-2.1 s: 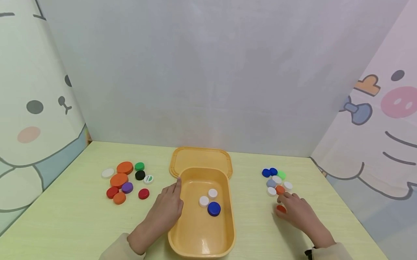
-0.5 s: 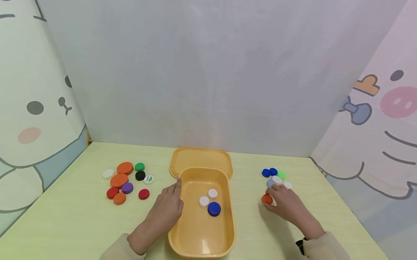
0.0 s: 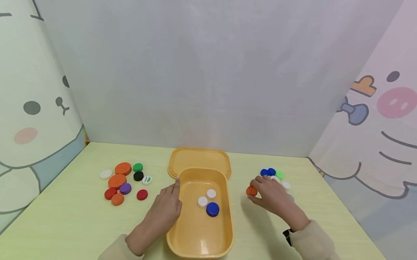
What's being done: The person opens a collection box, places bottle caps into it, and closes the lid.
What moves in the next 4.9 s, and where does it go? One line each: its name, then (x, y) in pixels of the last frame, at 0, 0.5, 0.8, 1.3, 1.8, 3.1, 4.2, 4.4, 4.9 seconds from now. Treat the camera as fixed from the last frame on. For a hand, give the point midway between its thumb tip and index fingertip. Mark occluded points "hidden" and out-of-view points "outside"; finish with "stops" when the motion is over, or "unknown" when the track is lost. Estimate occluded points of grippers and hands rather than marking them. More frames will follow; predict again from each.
orange bottle cap: (251, 191) (237, 185) (225, 184) (210, 186) (204, 187) (203, 191) stops
right hand: (252, 198) (237, 191) (225, 190) (210, 190) (203, 192) (202, 195) (219, 184) (225, 182) (246, 183)

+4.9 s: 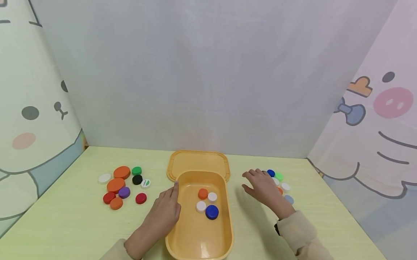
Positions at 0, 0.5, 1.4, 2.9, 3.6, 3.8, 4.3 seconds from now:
white bottle cap: (269, 193) (269, 193) (269, 193) (268, 190) (255, 186) (249, 184) (235, 184)
right hand: (245, 185) (263, 190) (274, 197) (272, 195) (257, 191) (252, 189) (237, 188)

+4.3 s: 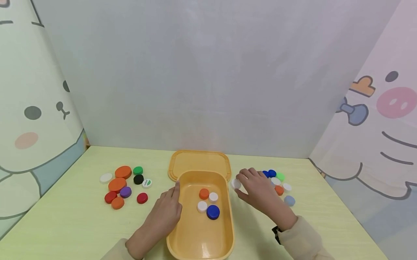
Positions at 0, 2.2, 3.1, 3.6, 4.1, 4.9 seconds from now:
white bottle cap: (236, 184) (209, 201) stops
right hand: (238, 188) (209, 205) (222, 190) (238, 186) (254, 183) (270, 184)

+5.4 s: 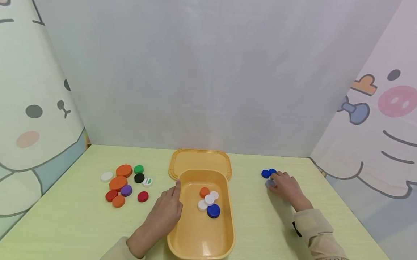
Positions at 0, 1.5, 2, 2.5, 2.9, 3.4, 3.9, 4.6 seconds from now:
gray-blue bottle cap: (270, 183) (261, 179) (247, 177) (232, 181) (219, 193) (208, 207) (204, 215) (204, 217)
right hand: (273, 186) (265, 183) (251, 181) (234, 186) (220, 197) (208, 212) (204, 220) (203, 220)

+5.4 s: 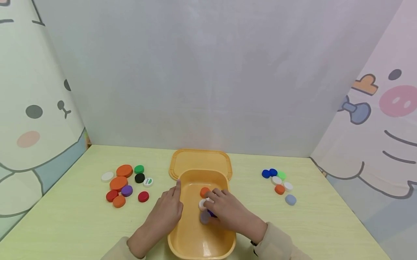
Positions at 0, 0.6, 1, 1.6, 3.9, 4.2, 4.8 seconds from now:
orange bottle cap: (280, 189) (280, 189) (279, 189) (278, 188) (265, 183) (256, 183) (234, 191)
right hand: (206, 218) (231, 191) (254, 184) (277, 188) (269, 188) (260, 188) (237, 196)

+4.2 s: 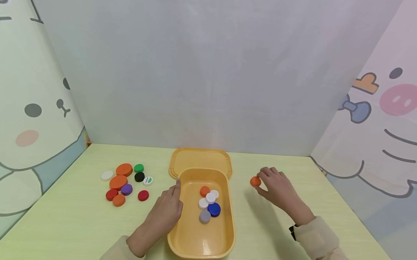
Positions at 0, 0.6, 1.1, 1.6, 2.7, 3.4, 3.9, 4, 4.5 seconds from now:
orange bottle cap: (255, 182) (234, 190) (219, 207) (215, 218) (215, 221) stops
right hand: (260, 187) (237, 196) (222, 211) (217, 224) (217, 225) (216, 220) (227, 203) (231, 200) (254, 192)

